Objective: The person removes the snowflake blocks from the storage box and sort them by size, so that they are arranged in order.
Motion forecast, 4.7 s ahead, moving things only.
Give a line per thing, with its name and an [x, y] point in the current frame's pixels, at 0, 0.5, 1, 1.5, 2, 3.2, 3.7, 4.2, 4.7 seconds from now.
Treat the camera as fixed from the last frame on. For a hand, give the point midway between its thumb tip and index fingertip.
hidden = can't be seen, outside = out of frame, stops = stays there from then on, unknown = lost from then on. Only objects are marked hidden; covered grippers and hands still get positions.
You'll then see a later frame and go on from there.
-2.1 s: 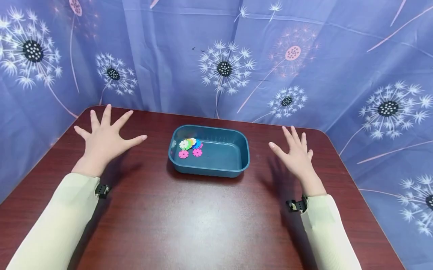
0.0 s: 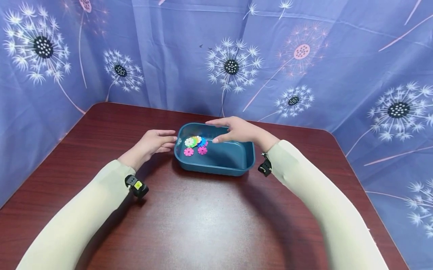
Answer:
light pink snowflake block: [189, 151] [189, 151] [189, 151] [189, 151] [189, 151] [194, 138] [202, 145] [194, 170] [185, 187]
right hand: [213, 132] [204, 136] [197, 139] [192, 144] [189, 150] [197, 135] [205, 143] [199, 168] [191, 187]

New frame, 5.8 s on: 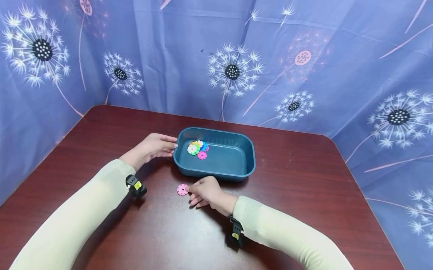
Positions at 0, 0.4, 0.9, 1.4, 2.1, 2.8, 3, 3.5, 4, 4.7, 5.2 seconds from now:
white snowflake block: [192, 149] [192, 149] [192, 149] [192, 149] [192, 149] [192, 149] [192, 149] [191, 150] [191, 147] [194, 132] [205, 136]
right hand: [188, 191] [189, 191] [197, 169] [199, 136] [195, 139] [193, 145] [193, 147] [192, 149] [193, 146] [198, 129] [210, 133]

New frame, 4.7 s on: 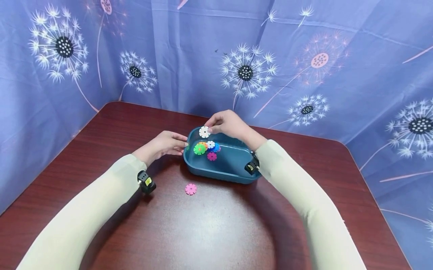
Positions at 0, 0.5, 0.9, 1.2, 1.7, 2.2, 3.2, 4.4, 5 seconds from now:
white snowflake block: [204, 132] [215, 136] [217, 156] [216, 175] [212, 192] [210, 194] [206, 193] stops
right hand: [208, 129] [220, 134] [221, 154] [222, 173] [218, 191] [216, 192] [213, 192] [221, 137] [217, 134]

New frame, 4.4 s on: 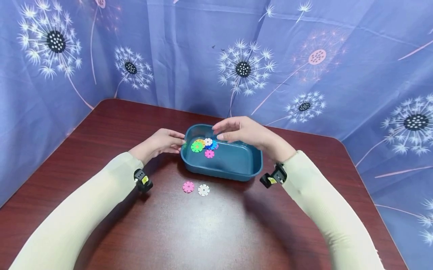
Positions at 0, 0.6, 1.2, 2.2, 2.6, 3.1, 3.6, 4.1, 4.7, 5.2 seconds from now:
white snowflake block: [208, 142] [208, 142] [208, 142] [204, 149] [205, 146] [210, 136] [217, 136] [229, 159] [225, 191] [223, 194]
right hand: [218, 134] [214, 132] [211, 142] [205, 148] [206, 142] [213, 132] [221, 133] [235, 158] [232, 192] [228, 195]

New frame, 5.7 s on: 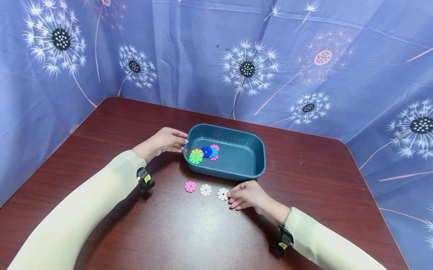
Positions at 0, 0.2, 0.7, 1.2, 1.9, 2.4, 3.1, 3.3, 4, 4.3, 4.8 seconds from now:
right hand: [228, 195] [228, 196] [229, 197] [225, 170] [225, 122] [220, 134] [217, 147] [216, 147] [215, 149] [217, 145] [220, 142]

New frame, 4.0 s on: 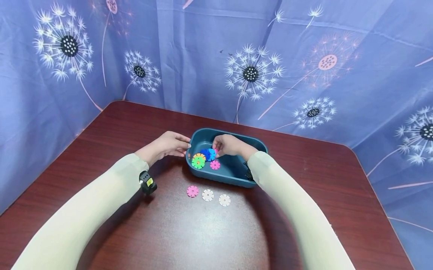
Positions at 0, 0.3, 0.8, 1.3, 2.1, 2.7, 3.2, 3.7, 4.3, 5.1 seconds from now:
bright pink snowflake block: [216, 153] [217, 152] [219, 149] [221, 142] [234, 156] [253, 188] [246, 205] [242, 204] stops
right hand: [217, 153] [220, 150] [223, 147] [225, 140] [240, 154] [256, 189] [251, 205] [248, 204] [248, 205] [235, 156]

